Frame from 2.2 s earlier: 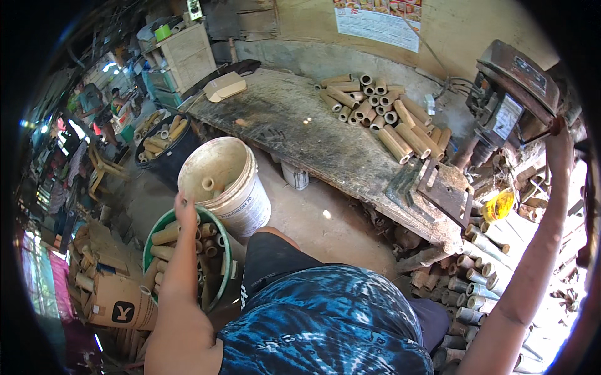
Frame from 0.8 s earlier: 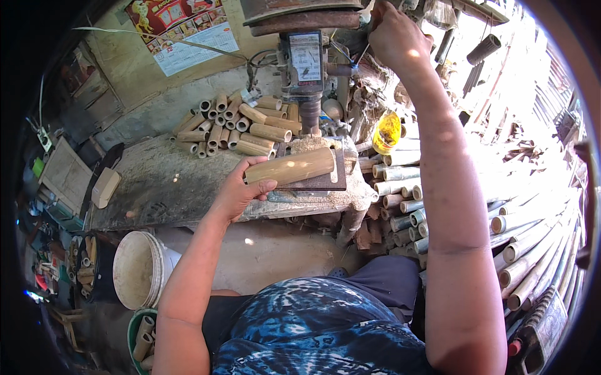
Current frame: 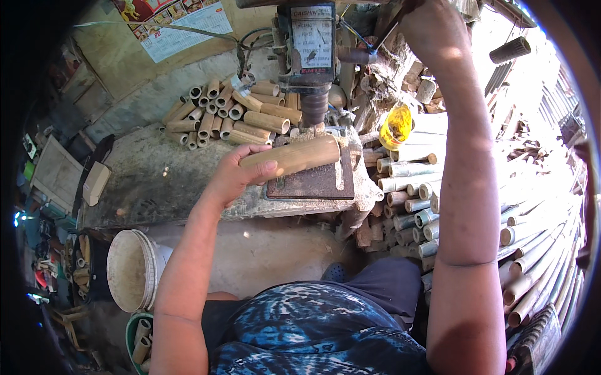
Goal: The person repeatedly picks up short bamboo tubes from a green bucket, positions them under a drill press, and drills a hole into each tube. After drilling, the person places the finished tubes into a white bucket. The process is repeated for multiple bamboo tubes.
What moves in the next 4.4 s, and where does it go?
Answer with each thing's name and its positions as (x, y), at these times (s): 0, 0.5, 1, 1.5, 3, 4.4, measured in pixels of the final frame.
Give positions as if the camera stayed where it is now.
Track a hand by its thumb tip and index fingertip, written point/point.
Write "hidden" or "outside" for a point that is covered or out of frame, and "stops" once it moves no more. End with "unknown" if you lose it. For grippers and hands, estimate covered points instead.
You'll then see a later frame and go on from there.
short bamboo tube: (290, 158) (294, 157) (294, 158) (294, 157) (334, 146) (332, 147)
drill press feed lever with red grip: (387, 33) (398, 54) (399, 82) (384, 94) (397, 50) (371, 83)
left hand: (274, 161)/(271, 150) (277, 157)/(274, 149) (275, 157)/(273, 149) (275, 156)/(273, 149) (321, 166)/(309, 141) (321, 167)/(309, 141)
right hand: outside (434, 49)/(431, 42) (421, 104)/(425, 96) (397, 136)/(398, 128) (437, 44)/(437, 41) (376, 109)/(378, 105)

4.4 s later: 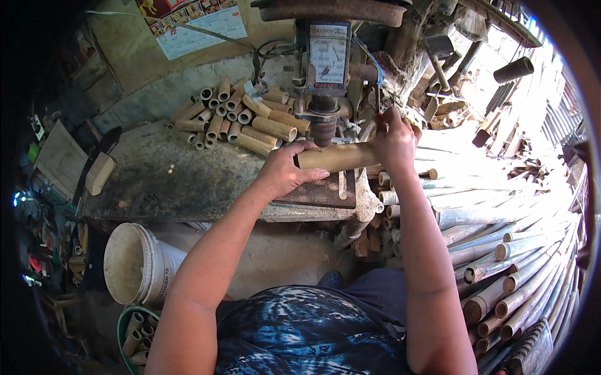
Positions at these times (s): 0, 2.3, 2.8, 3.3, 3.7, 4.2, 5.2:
short brownish bamboo tube: hidden hidden hidden outside (164, 256) (297, 180) (299, 165)
drill press feed lever with red grip: (378, 98) hidden hidden hidden (394, 50) (393, 52) (404, 89)
left hand: (326, 176)/(315, 150) outside outside/(173, 370) outside (120, 267)/(126, 258) (268, 167)/(264, 173) (280, 166)/(273, 161)

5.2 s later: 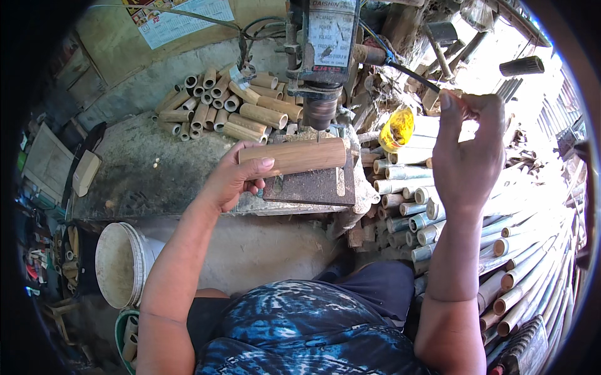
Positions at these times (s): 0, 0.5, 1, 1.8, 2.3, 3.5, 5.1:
short brownish bamboo tube: (292, 157) (292, 157) (291, 157) (293, 157) (337, 150) (337, 150) (106, 273)
drill press feed lever with red grip: (418, 78) (413, 94) (398, 99) (416, 64) (416, 41) (403, 99) hidden
left hand: (271, 159)/(263, 153) (269, 158)/(262, 151) (268, 159)/(261, 151) (276, 165)/(266, 150) (323, 167)/(305, 148) (323, 166)/(306, 145) (98, 301)/(101, 297)
right hand: (447, 97)/(459, 98) (432, 127)/(436, 124) (406, 143)/(411, 142) (450, 75)/(459, 79) (446, 19)/(457, 14) (413, 140)/(419, 134) unknown

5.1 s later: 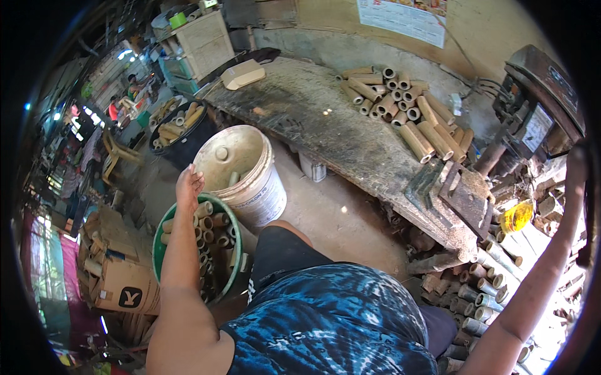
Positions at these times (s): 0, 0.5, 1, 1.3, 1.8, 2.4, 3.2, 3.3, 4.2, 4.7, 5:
short bamboo tube: hidden (191, 216) (230, 156) (399, 164) (457, 184) (458, 185) (459, 185) (459, 185) (457, 184) (482, 199) (483, 198)
drill press feed lever with red grip: hidden hidden (558, 153) (558, 148) (559, 153) (555, 181) (540, 189) (539, 188) (533, 184) (558, 171) (553, 183)
left hand: (193, 168)/(196, 168) (193, 228)/(193, 219) (204, 150)/(202, 141) (370, 144)/(370, 137) (445, 185)/(440, 167) (446, 186)/(440, 169) (448, 185)/(442, 169) (448, 185)/(441, 169) (446, 186)/(441, 168) (471, 202)/(465, 181) (473, 202)/(466, 180)

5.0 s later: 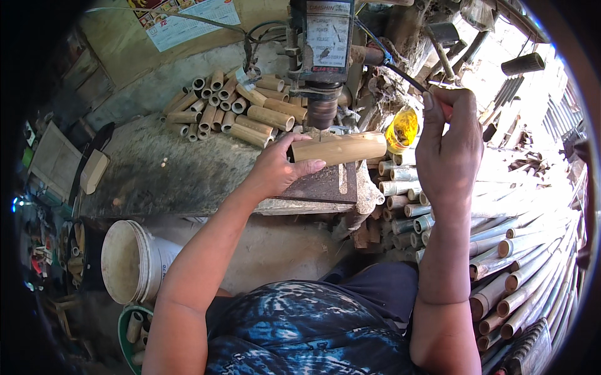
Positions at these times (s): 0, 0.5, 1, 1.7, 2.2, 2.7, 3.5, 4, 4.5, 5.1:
short bamboo tube: (338, 149) (338, 150) (337, 149) (299, 160) (114, 260) hidden hidden hidden hidden hidden
short pale bamboo tube: hidden hidden hidden hidden hidden hidden (273, 179) (296, 156) stops
drill press feed lever with red grip: (410, 81) (402, 95) (383, 90) (419, 46) hidden hidden (394, 42) (400, 41) (409, 56) (411, 71)
left hand: (322, 167)/(307, 144) (324, 168)/(310, 142) (321, 167)/(309, 143) (274, 160)/(272, 146) (106, 281)/(107, 278) (138, 317)/(137, 313) (231, 176)/(233, 165) (272, 143)/(265, 153) stops
right hand: (429, 100)/(436, 99) (411, 128)/(417, 125) (382, 114)/(388, 112) (443, 25)/(445, 14) unknown

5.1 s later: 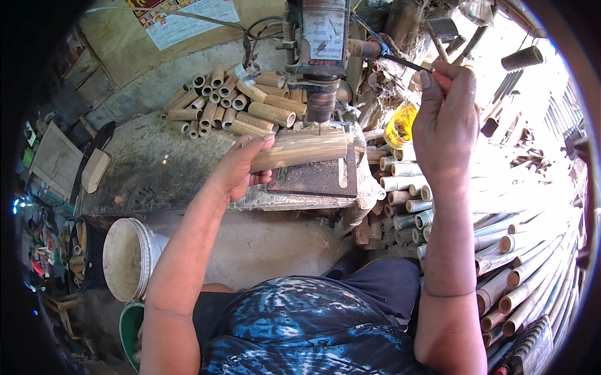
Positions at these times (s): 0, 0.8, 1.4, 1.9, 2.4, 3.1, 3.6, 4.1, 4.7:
short pale bamboo tube: (297, 149) (296, 148) (333, 141) (338, 140) (338, 140) (329, 147) (111, 251) hidden hidden
drill press feed lever with red grip: (408, 64) (389, 87) (405, 33) (406, 58) (386, 89) (407, 40) hidden hidden (397, 35)
left hand: (272, 136)/(265, 146) (272, 137)/(267, 147) (321, 162)/(295, 137) (327, 162)/(297, 130) (327, 163)/(297, 132) (312, 164)/(288, 140) (106, 266)/(109, 266) (161, 331)/(152, 322) (149, 334)/(141, 325)
right hand: (426, 78)/(435, 67) (390, 134)/(397, 125) (443, 22)/(441, 12) (429, 67)/(437, 63) (385, 124)/(395, 119) (432, 20)/(431, 15) unknown

